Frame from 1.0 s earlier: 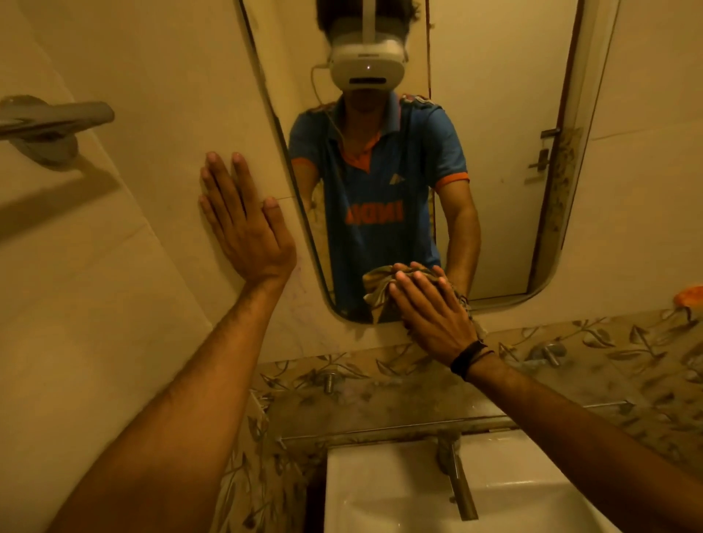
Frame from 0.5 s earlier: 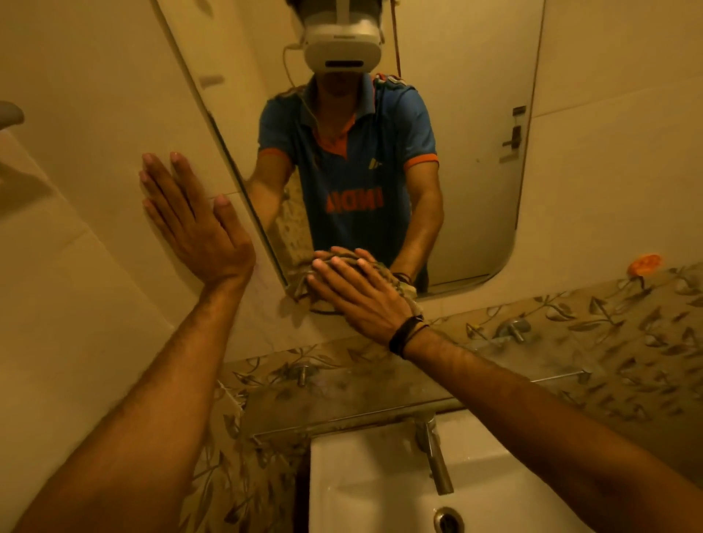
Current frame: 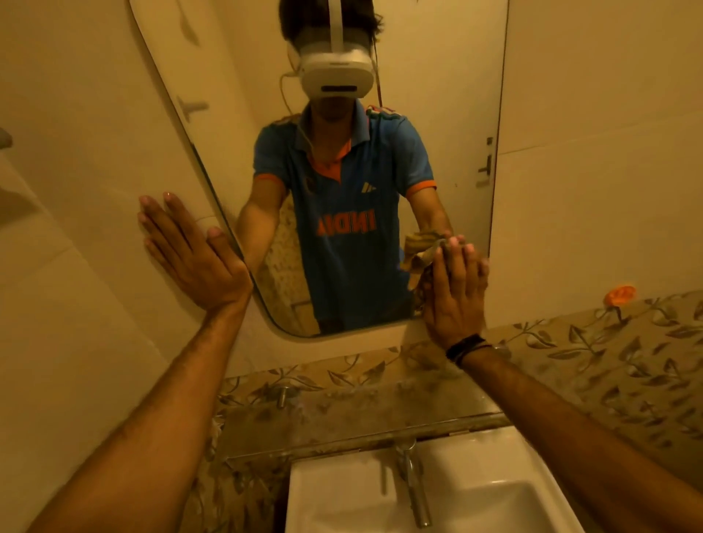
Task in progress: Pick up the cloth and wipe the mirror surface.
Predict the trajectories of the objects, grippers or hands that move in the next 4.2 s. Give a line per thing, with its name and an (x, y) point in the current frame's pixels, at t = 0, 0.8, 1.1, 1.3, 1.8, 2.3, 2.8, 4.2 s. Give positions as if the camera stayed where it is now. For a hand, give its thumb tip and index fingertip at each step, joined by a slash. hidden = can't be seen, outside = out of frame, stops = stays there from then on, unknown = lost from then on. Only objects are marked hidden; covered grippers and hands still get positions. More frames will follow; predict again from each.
striped beige cloth: (435, 264) (475, 208) (398, 276) (403, 183) (379, 262) (326, 41) (292, 114) outside
left hand: (204, 227)/(160, 201) (204, 230)/(161, 207) (205, 235)/(162, 212) (205, 232)/(160, 208) (182, 162)/(142, 122) (184, 162)/(138, 118) (189, 164)/(143, 119) (139, 80)/(89, 20)
right hand: (428, 278)/(444, 243) (467, 225)/(488, 187) (401, 298)/(364, 274) (402, 213)/(391, 150) (370, 284)/(330, 261) (315, 78)/outside (287, 152)/(237, 75) outside

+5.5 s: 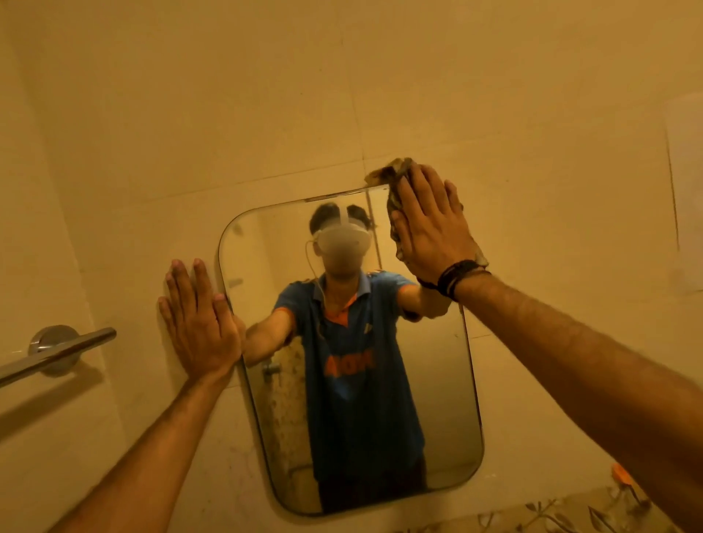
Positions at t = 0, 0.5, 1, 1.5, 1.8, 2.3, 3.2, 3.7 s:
striped beige cloth: (409, 198) (429, 244) (375, 385) (331, 410) (303, 458) (359, 519) outside outside
left hand: (213, 296)/(190, 265) (215, 306)/(190, 278) (225, 336)/(199, 304) (231, 346)/(208, 316) (232, 350)/(209, 320) (252, 437)/(231, 403) outside unknown
right hand: (400, 214)/(404, 177) (419, 264)/(428, 224) (367, 405)/(343, 378) (316, 429)/(286, 408) (293, 485)/(261, 465) outside outside outside

